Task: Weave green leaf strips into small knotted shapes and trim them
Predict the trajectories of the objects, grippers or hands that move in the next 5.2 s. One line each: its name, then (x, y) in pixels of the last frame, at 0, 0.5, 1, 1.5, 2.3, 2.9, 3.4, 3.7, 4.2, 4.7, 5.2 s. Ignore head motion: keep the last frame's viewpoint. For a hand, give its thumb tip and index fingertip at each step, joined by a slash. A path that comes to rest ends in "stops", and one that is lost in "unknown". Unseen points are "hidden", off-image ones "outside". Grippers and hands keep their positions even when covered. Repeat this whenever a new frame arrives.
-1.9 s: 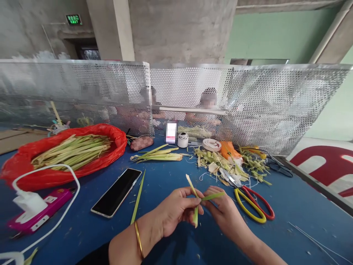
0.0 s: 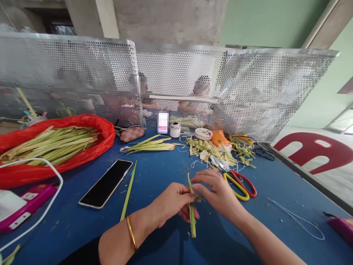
woven green leaf knot: (192, 196) (194, 200) (185, 179) (183, 180) (191, 190) (188, 173) (188, 179) (184, 173) (189, 177) (187, 179) (186, 176)
left hand: (203, 193)/(200, 204) (200, 204)/(202, 210) (187, 179)/(191, 172) (186, 182)/(188, 173) (196, 186)/(198, 192) (188, 175)/(191, 168) (192, 180)/(191, 172) (188, 175)/(188, 167) (189, 181)/(190, 174) (190, 179)/(188, 179) (187, 173)/(187, 173)
right hand: (195, 183)/(192, 185) (194, 185)/(197, 193) (190, 187)/(193, 199) (186, 195)/(190, 211) (196, 175)/(196, 181) (184, 188)/(180, 186) (182, 190)/(189, 205) (186, 190)/(191, 206) (195, 180)/(193, 178) (197, 182)/(194, 189) (199, 180)/(195, 167)

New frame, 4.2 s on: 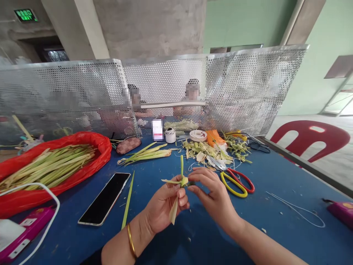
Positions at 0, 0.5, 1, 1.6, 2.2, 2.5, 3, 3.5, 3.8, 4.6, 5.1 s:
woven green leaf knot: (183, 182) (182, 184) (182, 182) (192, 193) (188, 186) (189, 187) (192, 189) (198, 183) (195, 188) (186, 192) (187, 197)
left hand: (182, 186)/(184, 178) (185, 184)/(183, 184) (182, 178)/(183, 178) (194, 196)/(196, 188) (189, 183)/(193, 183) (190, 183)/(195, 187) (180, 177)/(179, 185) (157, 160)/(154, 172) (174, 176)/(174, 167) (192, 189)/(192, 197) (195, 197)/(195, 203)
right hand: (189, 185)/(187, 183) (192, 186)/(189, 193) (195, 183)/(190, 171) (192, 180)/(195, 186) (187, 188)/(187, 184) (185, 188)/(184, 187) (190, 190)/(193, 194) (194, 183)/(197, 186) (193, 190)/(194, 192) stops

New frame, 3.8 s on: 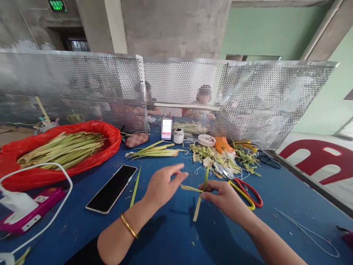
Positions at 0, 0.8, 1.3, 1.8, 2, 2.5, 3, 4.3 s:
woven green leaf knot: (202, 191) (193, 194) (194, 199) (198, 211) (193, 195) (194, 187) (189, 184) (189, 184)
left hand: (184, 176)/(184, 167) (201, 192)/(199, 199) (203, 200)/(201, 206) (205, 207)/(201, 221) (199, 191)/(200, 200) (198, 190)/(202, 187) (197, 184)/(195, 184) (193, 185)/(190, 182)
right hand: (200, 193)/(201, 195) (200, 191)/(201, 194) (200, 189)/(201, 194) (199, 195)/(200, 201) (202, 193)/(199, 197) (201, 193)/(194, 197) (197, 202)/(187, 200) (196, 189)/(199, 186)

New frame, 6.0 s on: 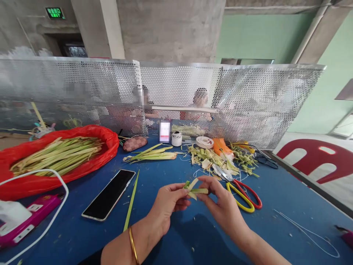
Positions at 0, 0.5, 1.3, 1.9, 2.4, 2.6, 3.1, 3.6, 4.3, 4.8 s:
woven green leaf knot: (190, 189) (194, 192) (195, 194) (193, 195) (199, 209) (203, 207) (202, 211) (192, 199) (186, 188) (190, 191)
left hand: (188, 189)/(188, 185) (196, 193)/(196, 189) (198, 195)/(196, 192) (193, 201)/(198, 203) (198, 214)/(200, 224) (205, 212)/(207, 218) (208, 211)/(205, 220) (201, 198)/(200, 203) (192, 184)/(192, 185) (198, 188)/(197, 192)
right hand: (200, 192)/(197, 182) (198, 187)/(197, 193) (196, 192)/(200, 199) (194, 194)/(193, 196) (198, 192)/(201, 199) (198, 189)/(203, 198) (197, 190)/(200, 198) (203, 183)/(203, 188) (184, 211)/(188, 221) (196, 191)/(199, 202)

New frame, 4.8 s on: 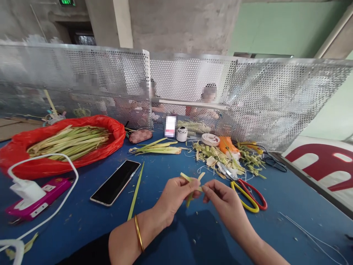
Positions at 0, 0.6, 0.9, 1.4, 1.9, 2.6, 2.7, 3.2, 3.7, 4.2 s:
woven green leaf knot: (194, 185) (194, 184) (198, 191) (200, 198) (202, 208) (193, 183) (194, 186) (192, 187) (197, 202) (192, 179)
left hand: (203, 183)/(201, 187) (201, 184)/(199, 183) (205, 186)/(202, 196) (208, 199)/(202, 206) (208, 206)/(198, 217) (200, 182)/(198, 186) (202, 188)/(199, 188) (199, 182)/(197, 187) (208, 197)/(205, 205) (200, 182)/(198, 180)
right hand: (201, 186)/(203, 196) (201, 184)/(202, 195) (202, 183)/(203, 189) (203, 186)/(202, 189) (199, 191)/(205, 199) (199, 188)/(203, 199) (198, 191)/(202, 203) (201, 184)/(206, 199) (199, 186)/(205, 197) (207, 181)/(208, 182)

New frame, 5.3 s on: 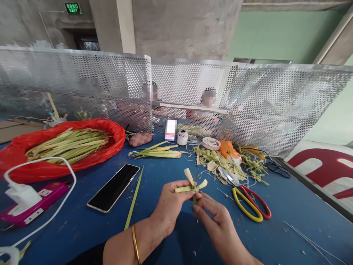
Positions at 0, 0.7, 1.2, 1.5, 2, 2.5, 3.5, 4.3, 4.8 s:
woven green leaf knot: (195, 189) (193, 189) (196, 200) (202, 215) (204, 222) (198, 199) (195, 188) (194, 191) (195, 191)
left hand: (199, 191)/(198, 185) (199, 193)/(197, 189) (199, 202)/(201, 200) (207, 213)/(203, 223) (205, 224)/(196, 232) (205, 192)/(202, 205) (202, 191)/(200, 186) stops
right hand: (194, 203)/(198, 220) (200, 198)/(201, 210) (203, 197)/(200, 197) (200, 197)/(205, 208) (202, 199)/(206, 210) (209, 183)/(207, 190) (211, 186)/(210, 190) (192, 207)/(194, 223) (205, 188)/(205, 186)

